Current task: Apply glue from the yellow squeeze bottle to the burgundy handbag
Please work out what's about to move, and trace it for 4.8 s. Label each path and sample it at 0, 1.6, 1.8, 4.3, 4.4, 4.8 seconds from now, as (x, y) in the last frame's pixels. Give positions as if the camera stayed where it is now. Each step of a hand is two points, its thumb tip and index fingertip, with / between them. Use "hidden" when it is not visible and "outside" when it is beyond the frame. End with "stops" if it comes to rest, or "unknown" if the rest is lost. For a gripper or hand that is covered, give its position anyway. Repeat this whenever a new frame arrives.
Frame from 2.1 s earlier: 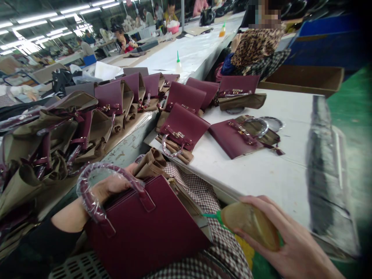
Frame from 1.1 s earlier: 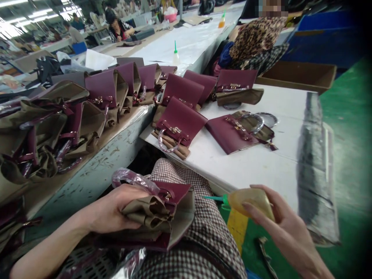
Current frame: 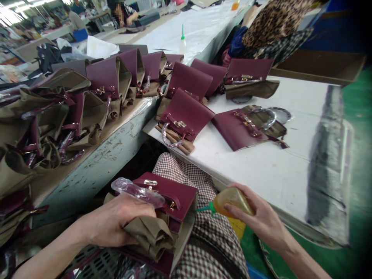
yellow squeeze bottle with green nozzle: (231, 203) (234, 232) (235, 240) hidden hidden (296, 236)
burgundy handbag with olive lining: (160, 219) (155, 232) (154, 231) hidden hidden hidden
left hand: (147, 238)/(152, 237) (138, 256)/(145, 258) (140, 254)/(145, 257) unknown
right hand: (226, 201)/(228, 188) (233, 223)/(229, 219) (233, 231)/(226, 222) unknown

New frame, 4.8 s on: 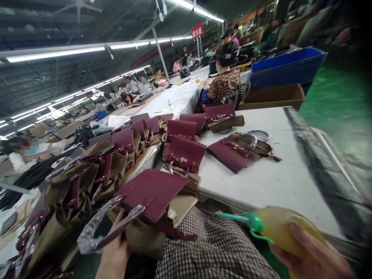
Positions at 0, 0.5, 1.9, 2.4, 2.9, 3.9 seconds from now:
yellow squeeze bottle with green nozzle: (285, 230) (228, 235) (228, 201) (225, 192) (222, 184) (225, 184)
burgundy handbag with olive lining: hidden (172, 221) (157, 205) (151, 192) (168, 215) (173, 222)
right hand: (282, 232)/(285, 218) (224, 217)/(210, 217) (229, 194)/(205, 199) unknown

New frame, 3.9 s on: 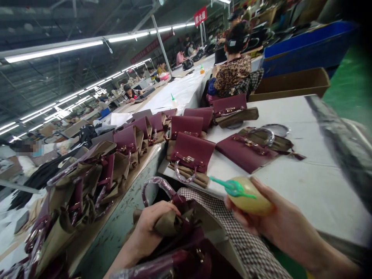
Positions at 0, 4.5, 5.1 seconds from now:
yellow squeeze bottle with green nozzle: (249, 197) (249, 213) (241, 206)
burgundy handbag with olive lining: (183, 240) (175, 260) (176, 265)
left hand: (175, 220)/(178, 221) (176, 214)/(178, 208) (178, 217)/(181, 209)
right hand: (246, 180)/(228, 192) (242, 216)/(244, 194) (234, 208)/(235, 190)

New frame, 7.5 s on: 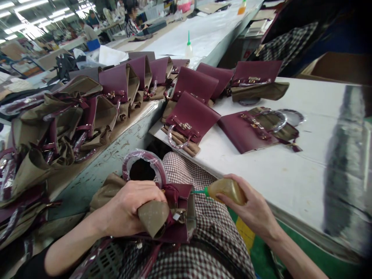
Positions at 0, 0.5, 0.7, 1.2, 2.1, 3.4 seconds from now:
yellow squeeze bottle with green nozzle: (226, 191) (230, 209) (235, 210) (233, 219) (240, 236) (262, 251)
burgundy handbag with olive lining: (160, 215) (160, 221) (159, 226) (155, 239) (155, 236) (159, 235)
left hand: (164, 222)/(161, 213) (161, 226)/(160, 219) (163, 238)/(159, 235) (158, 274)/(157, 270) (155, 270)/(160, 264) (162, 259)/(160, 260)
right hand: (219, 192)/(223, 178) (222, 208)/(225, 194) (228, 209)/(231, 195) (229, 211)/(228, 203) (235, 225)/(227, 222) (262, 240)/(247, 229)

